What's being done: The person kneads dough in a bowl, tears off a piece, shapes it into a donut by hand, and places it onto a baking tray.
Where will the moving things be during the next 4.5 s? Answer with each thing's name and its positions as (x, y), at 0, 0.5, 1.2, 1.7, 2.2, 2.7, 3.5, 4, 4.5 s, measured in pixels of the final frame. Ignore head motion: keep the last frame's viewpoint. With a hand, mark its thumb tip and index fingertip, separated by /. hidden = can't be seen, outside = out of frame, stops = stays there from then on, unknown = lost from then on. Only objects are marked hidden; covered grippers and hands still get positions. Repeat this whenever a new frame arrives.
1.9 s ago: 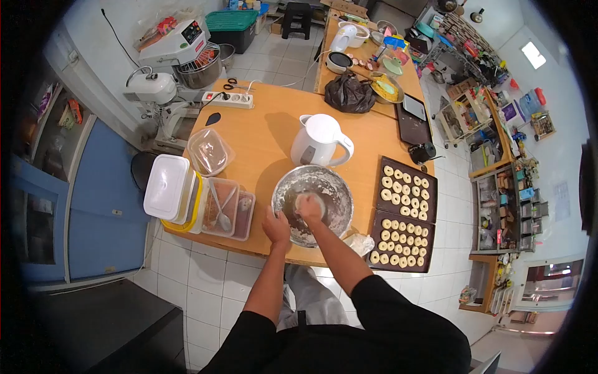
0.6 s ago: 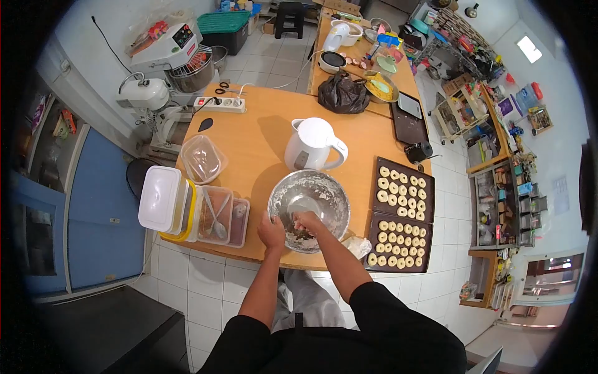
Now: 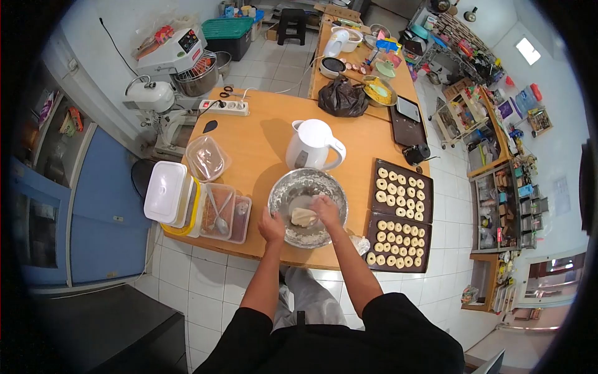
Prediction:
pale dough lump: (303, 217) (294, 211) (307, 205) (310, 200) (308, 214) (313, 210) (302, 223) (297, 219) (302, 218)
right hand: (314, 194)/(311, 192) (287, 215)/(293, 205) (299, 202)/(307, 202) (301, 215)/(300, 204) (308, 194)/(305, 204) (291, 205)/(296, 207) (296, 220)/(303, 216) (293, 209)/(295, 218) (316, 197)/(300, 201)

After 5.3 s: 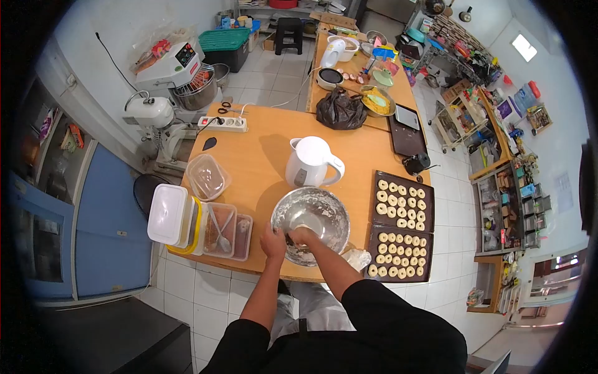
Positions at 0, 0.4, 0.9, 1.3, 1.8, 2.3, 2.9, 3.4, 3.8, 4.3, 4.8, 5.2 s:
pale dough lump: (293, 237) (300, 231) (301, 225) (298, 237) (295, 243) (303, 232) (325, 213) (319, 231) (306, 235) (302, 239) (300, 230) (304, 222)
right hand: (291, 235)/(299, 241) (303, 216)/(296, 219) (323, 213)/(308, 203) (311, 213)/(292, 213) (290, 232)/(293, 245) (316, 218)/(309, 219) (359, 208)/(348, 195) (320, 227)/(322, 217) (301, 237)/(306, 234) (294, 229)/(296, 241) (306, 212)/(299, 215) (323, 209)/(314, 206)

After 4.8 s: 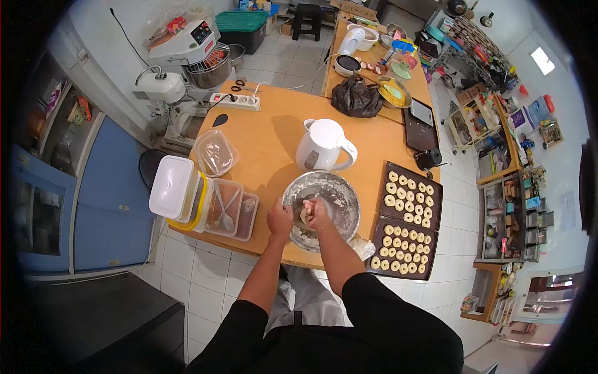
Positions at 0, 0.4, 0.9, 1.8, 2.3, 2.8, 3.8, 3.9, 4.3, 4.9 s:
pale dough lump: (306, 214) (311, 207) (318, 212) (311, 229) (310, 224) (314, 228) (309, 230) (315, 231) (323, 224) (329, 218)
left hand: (289, 203)/(283, 201) (289, 207)/(283, 203) (289, 210)/(283, 207) (290, 211)/(283, 208) (289, 212)/(283, 209) (290, 214)/(284, 209) (289, 213)/(283, 211) (288, 214)/(282, 212) (285, 212)/(279, 212) (307, 213)/(293, 206)
right hand: (314, 197)/(306, 199) (332, 195)/(323, 190) (337, 197)/(324, 192) (305, 220)/(307, 229) (307, 218)/(315, 222) (311, 237)/(316, 223) (304, 229)/(310, 219) (311, 225)/(317, 216) (314, 222)/(317, 219) (320, 216)/(321, 219)

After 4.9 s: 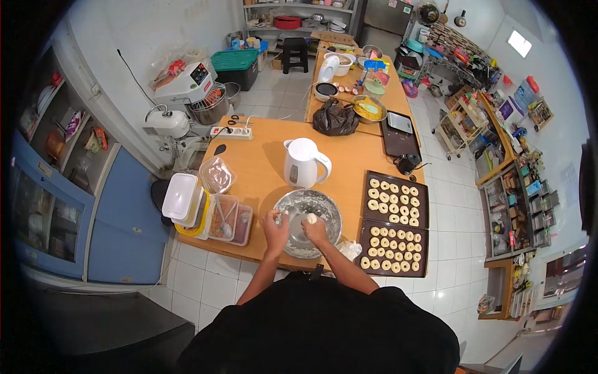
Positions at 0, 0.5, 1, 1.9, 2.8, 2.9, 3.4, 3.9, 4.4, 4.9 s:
left hand: (288, 213)/(277, 210) (301, 207)/(301, 207) (307, 206)/(307, 210) (302, 212)/(305, 214) (301, 216)/(306, 210) (301, 215)/(306, 209) (305, 215)/(310, 211) (308, 212)/(319, 211) (305, 211)/(310, 211) (308, 206)/(309, 215)
right hand: (302, 219)/(304, 221) (317, 203)/(302, 208) (309, 212)/(307, 204) (317, 210)/(314, 209) (328, 211)/(316, 208) (331, 212)/(318, 208) (327, 197)/(317, 205) (323, 200)/(318, 206) (312, 209)/(314, 211) (318, 209)/(314, 216)

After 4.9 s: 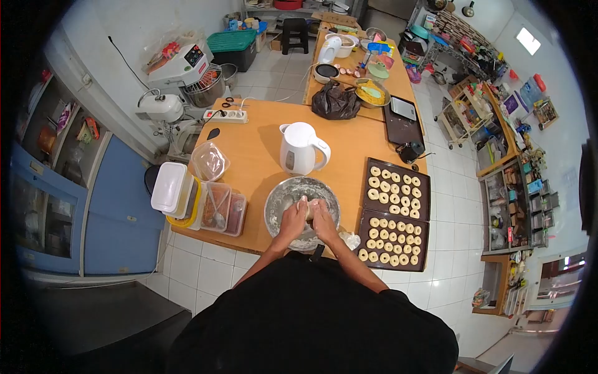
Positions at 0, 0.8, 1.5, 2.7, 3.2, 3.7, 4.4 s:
left hand: (304, 197)/(305, 206) (291, 196)/(303, 202) (293, 191)/(306, 200) (298, 192)/(305, 202) (287, 188)/(297, 197) (301, 188)/(317, 189) (302, 196)/(309, 204)
right hand: (315, 201)/(310, 207) (314, 201)/(307, 207) (330, 194)/(314, 201) (315, 197)/(310, 211) (327, 194)/(320, 203) (321, 192)/(312, 196) (312, 197)/(312, 203)

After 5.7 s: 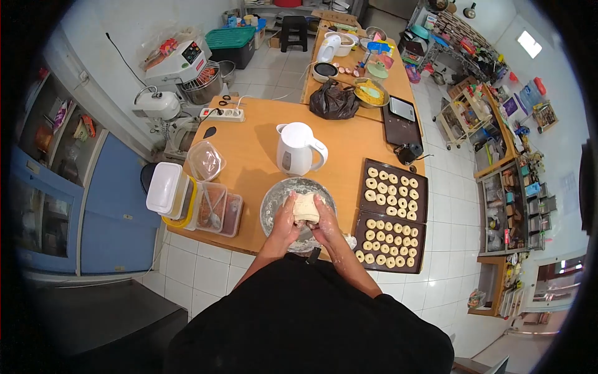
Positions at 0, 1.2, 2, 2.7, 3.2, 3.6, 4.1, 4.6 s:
pale dough lump: (306, 208) (306, 213) (306, 217) (313, 221) (302, 220) (304, 216) (301, 214) (300, 220)
left hand: (290, 191)/(304, 193) (301, 197)/(311, 203) (295, 199)/(306, 204) (301, 197)/(315, 211) (292, 197)/(304, 189) (290, 195)/(311, 197) (284, 193)/(298, 201) (287, 195)/(302, 198)
right hand: (316, 195)/(304, 196) (318, 188)/(300, 189) (314, 201)/(301, 206) (322, 192)/(302, 199) (305, 197)/(298, 192) (317, 194)/(324, 185) (300, 213)/(307, 211) (309, 202)/(296, 206)

